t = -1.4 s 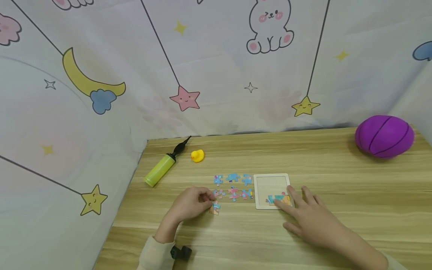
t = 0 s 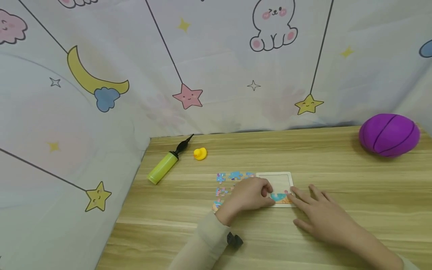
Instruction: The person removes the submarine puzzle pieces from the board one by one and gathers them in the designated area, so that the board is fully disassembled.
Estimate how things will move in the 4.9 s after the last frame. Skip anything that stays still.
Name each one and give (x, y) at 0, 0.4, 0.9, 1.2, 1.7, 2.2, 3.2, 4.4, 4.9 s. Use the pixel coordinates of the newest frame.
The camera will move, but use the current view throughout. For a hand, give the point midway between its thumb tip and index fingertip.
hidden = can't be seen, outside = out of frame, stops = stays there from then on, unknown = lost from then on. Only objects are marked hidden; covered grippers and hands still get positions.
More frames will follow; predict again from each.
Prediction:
teal-blue puzzle piece: (277, 198) (277, 198) (278, 198) (278, 198) (274, 199) (251, 202) (235, 204) (230, 204) (230, 204)
left hand: (268, 197) (269, 198) (269, 199) (268, 196) (264, 196) (243, 199) (228, 200) (277, 195) (278, 197)

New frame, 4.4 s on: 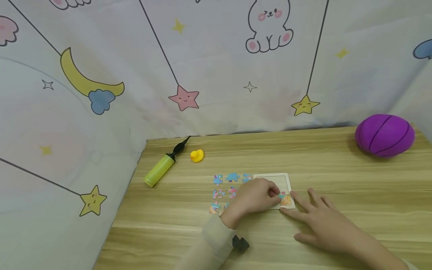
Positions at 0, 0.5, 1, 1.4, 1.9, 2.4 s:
orange corner puzzle piece: (285, 200) (285, 200) (285, 199) (284, 197) (258, 195) (247, 205)
left hand: (274, 196) (275, 198) (276, 195) (275, 194) (249, 192) (239, 201)

